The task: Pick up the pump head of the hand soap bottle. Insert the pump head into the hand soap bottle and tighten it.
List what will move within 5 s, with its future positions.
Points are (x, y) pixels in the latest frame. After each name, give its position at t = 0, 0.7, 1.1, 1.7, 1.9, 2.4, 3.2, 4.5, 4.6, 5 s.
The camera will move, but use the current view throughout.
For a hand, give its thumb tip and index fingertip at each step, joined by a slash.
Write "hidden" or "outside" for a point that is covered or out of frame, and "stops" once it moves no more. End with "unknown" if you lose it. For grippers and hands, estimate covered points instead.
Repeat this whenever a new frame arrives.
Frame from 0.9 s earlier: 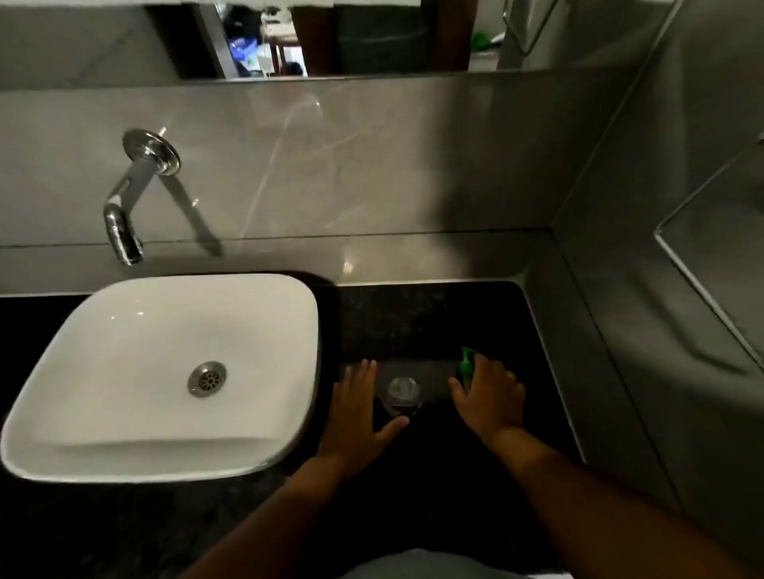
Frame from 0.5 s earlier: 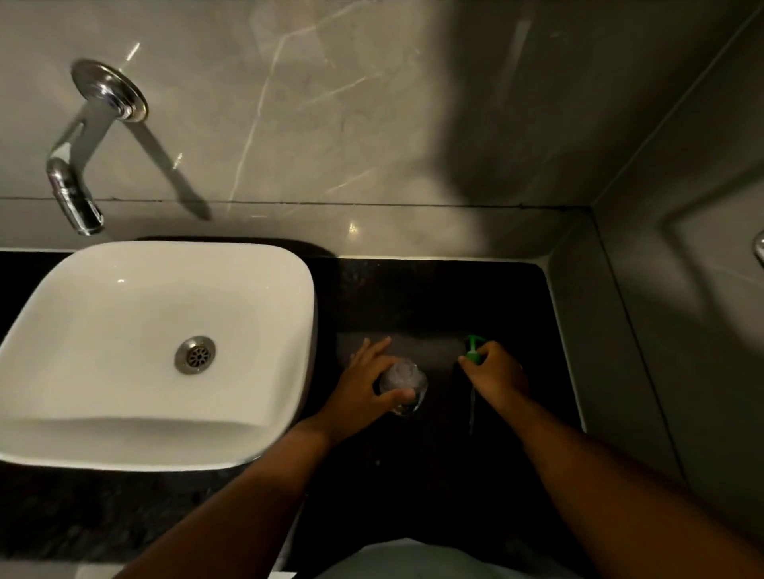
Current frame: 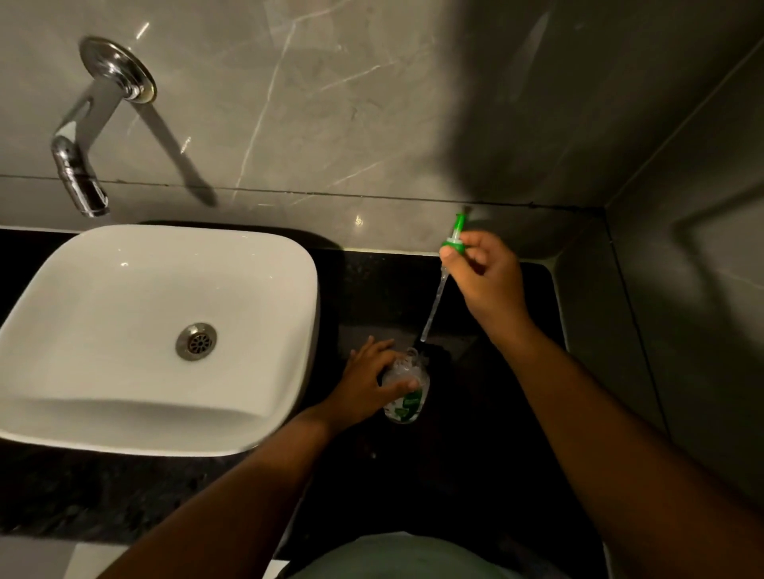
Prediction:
green soap pump head with tube: (454, 245) (417, 335) (415, 330) (438, 333) (438, 337) (422, 357) (423, 354) (412, 351) (415, 351) (418, 354)
right hand: (443, 250)/(454, 244) (404, 354)/(413, 345) (412, 343)/(415, 346) (419, 344)/(441, 348) (420, 349)/(430, 329) (402, 374)/(421, 351) (409, 366)/(433, 323) (404, 365)/(415, 338) (404, 368)/(417, 350) (399, 358)/(427, 356)

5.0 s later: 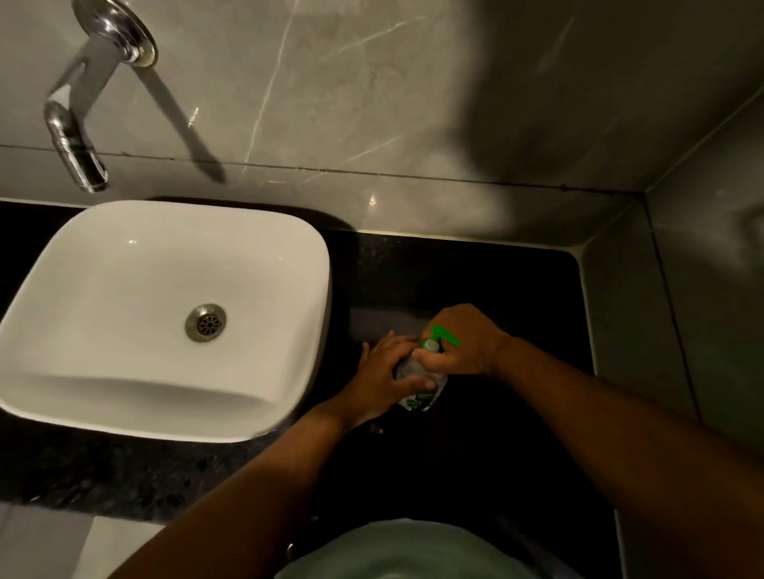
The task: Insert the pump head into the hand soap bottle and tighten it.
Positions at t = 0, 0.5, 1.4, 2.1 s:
clear hand soap bottle: (420, 380) (420, 381) (430, 358) (433, 358)
left hand: (433, 379)/(430, 345) (432, 379)/(419, 350) (445, 369)/(434, 331) (437, 370)/(431, 330)
right hand: (413, 350)/(442, 347) (417, 350)/(444, 364) (460, 351)/(457, 369) (497, 348)/(473, 362)

